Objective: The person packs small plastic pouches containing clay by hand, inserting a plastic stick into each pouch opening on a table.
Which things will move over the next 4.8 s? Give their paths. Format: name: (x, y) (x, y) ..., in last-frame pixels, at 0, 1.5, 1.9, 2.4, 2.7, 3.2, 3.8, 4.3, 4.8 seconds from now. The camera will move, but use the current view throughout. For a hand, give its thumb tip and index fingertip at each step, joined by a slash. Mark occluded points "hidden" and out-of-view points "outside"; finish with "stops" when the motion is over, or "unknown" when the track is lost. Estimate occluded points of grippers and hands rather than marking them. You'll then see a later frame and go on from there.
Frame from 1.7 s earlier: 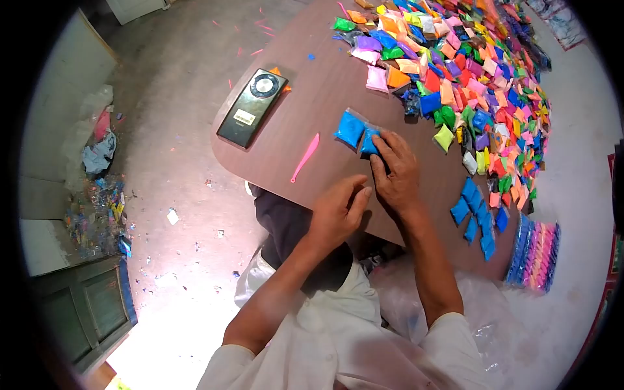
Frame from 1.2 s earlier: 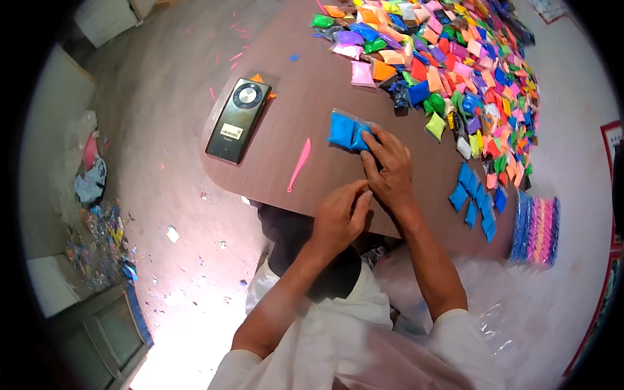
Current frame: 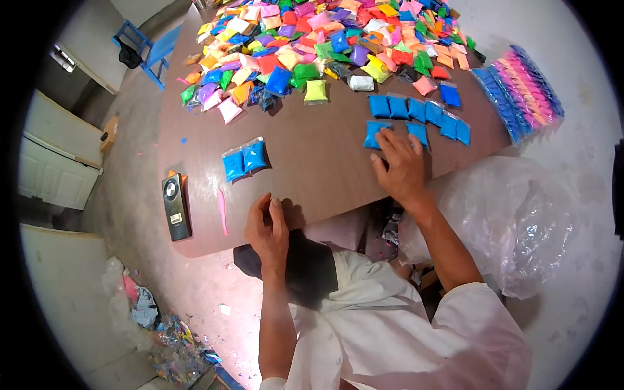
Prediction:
blue clay pouch: (375, 135) (290, 211) (286, 211) (282, 213) (284, 213) (284, 213) (285, 213) (305, 196) (247, 268)
left hand: (275, 200)/(268, 195) (285, 203)/(287, 201) (230, 269)/(228, 264) (217, 252)/(218, 242) (210, 268)/(210, 256) (212, 255)/(215, 246) (207, 271)/(208, 261) (211, 271)/(216, 267) (248, 268)/(249, 263)
right hand: (379, 155)/(382, 134) (295, 204)/(292, 198) (302, 198)/(301, 193) (299, 196)/(300, 190) (301, 194)/(303, 189) (301, 194)/(304, 190) (303, 195)/(305, 190) (318, 179)/(319, 173) (271, 240)/(268, 230)

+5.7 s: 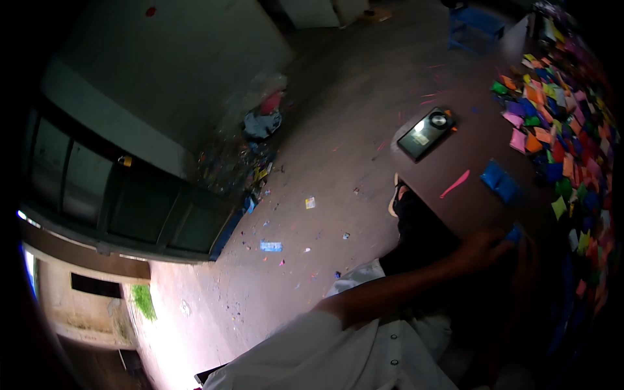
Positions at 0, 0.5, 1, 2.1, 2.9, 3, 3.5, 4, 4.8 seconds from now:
blue clay pouch: (513, 236) (517, 230) (516, 231) (517, 238) (515, 241) (517, 240) (516, 236) (517, 230) (520, 225)
left hand: (510, 248)/(505, 246) (514, 240)/(513, 237) (511, 239)/(508, 238) (517, 233)/(518, 230) (513, 226)/(512, 223) (518, 230)/(516, 226) (516, 235)/(516, 228) stops
right hand: (518, 248)/(526, 236) (528, 229)/(525, 222) (526, 235)/(524, 228) (523, 236)/(520, 230) (523, 235)/(521, 232) (525, 234)/(522, 232) (524, 236)/(522, 231) (523, 236)/(523, 227) (525, 234)/(524, 221)

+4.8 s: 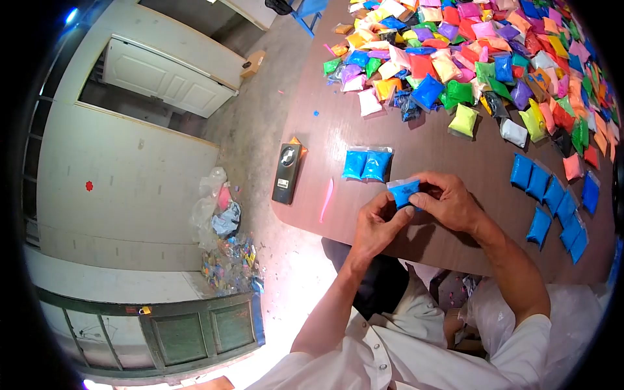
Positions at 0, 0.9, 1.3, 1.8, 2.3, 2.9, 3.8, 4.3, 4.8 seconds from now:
blue clay pouch: (405, 193) (404, 189) (402, 193) (409, 201) (407, 205) (413, 210) (406, 206) (410, 206) (406, 200)
left hand: (409, 207)/(409, 196) (408, 205)/(408, 193) (404, 202)/(405, 191) (406, 203)/(406, 196) (399, 202)/(399, 199) (401, 200)/(403, 199) (395, 199)/(396, 195) (400, 202)/(399, 197) (402, 201)/(400, 198)
right hand: (414, 200)/(405, 186) (415, 199)/(407, 186) (415, 205)/(407, 192) (414, 199)/(412, 196) (413, 199)/(410, 195) (414, 196)/(412, 196) (410, 211)/(412, 199) stops

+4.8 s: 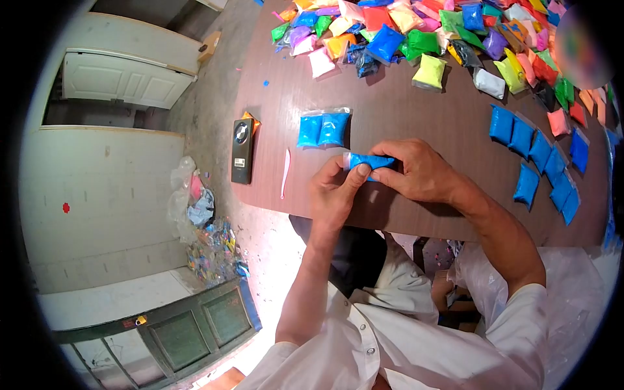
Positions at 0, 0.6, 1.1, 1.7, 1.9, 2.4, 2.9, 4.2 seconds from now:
blue clay pouch: (370, 164) (370, 160) (372, 163) (376, 187) (371, 187) (377, 179) (381, 179) (371, 186)
left hand: (364, 166)/(363, 163) (363, 167)/(363, 161) (362, 168)/(362, 160) (368, 193)/(369, 183) (363, 188)/(365, 183) (367, 187)/(368, 178) (361, 186)/(366, 176) (361, 188)/(365, 179)
right hand: (378, 174)/(377, 160) (377, 172)/(374, 158) (378, 172)/(375, 158) (380, 196)/(382, 179) (375, 195)/(377, 176) (378, 190)/(382, 171) (385, 188)/(389, 169) (375, 196)/(379, 175)

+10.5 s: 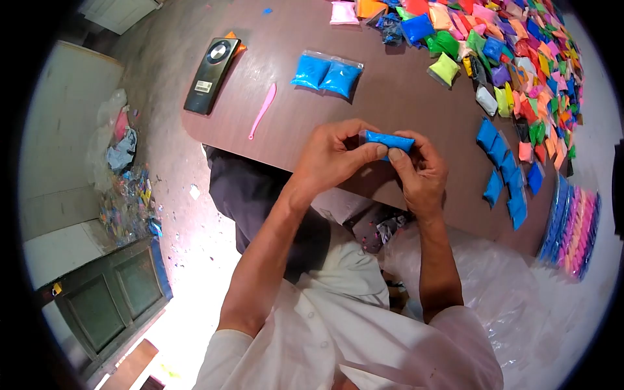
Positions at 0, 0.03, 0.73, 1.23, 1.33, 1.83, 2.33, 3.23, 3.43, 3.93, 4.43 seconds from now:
left hand: (381, 152)/(381, 142) (380, 152)/(379, 142) (378, 150)/(373, 149) (378, 158)/(376, 150) (376, 157)/(373, 148) (377, 153)/(370, 151) (379, 160)/(371, 154) (373, 151)/(367, 149) (377, 153)/(376, 147) (376, 149)/(374, 143) (373, 147)/(373, 141)

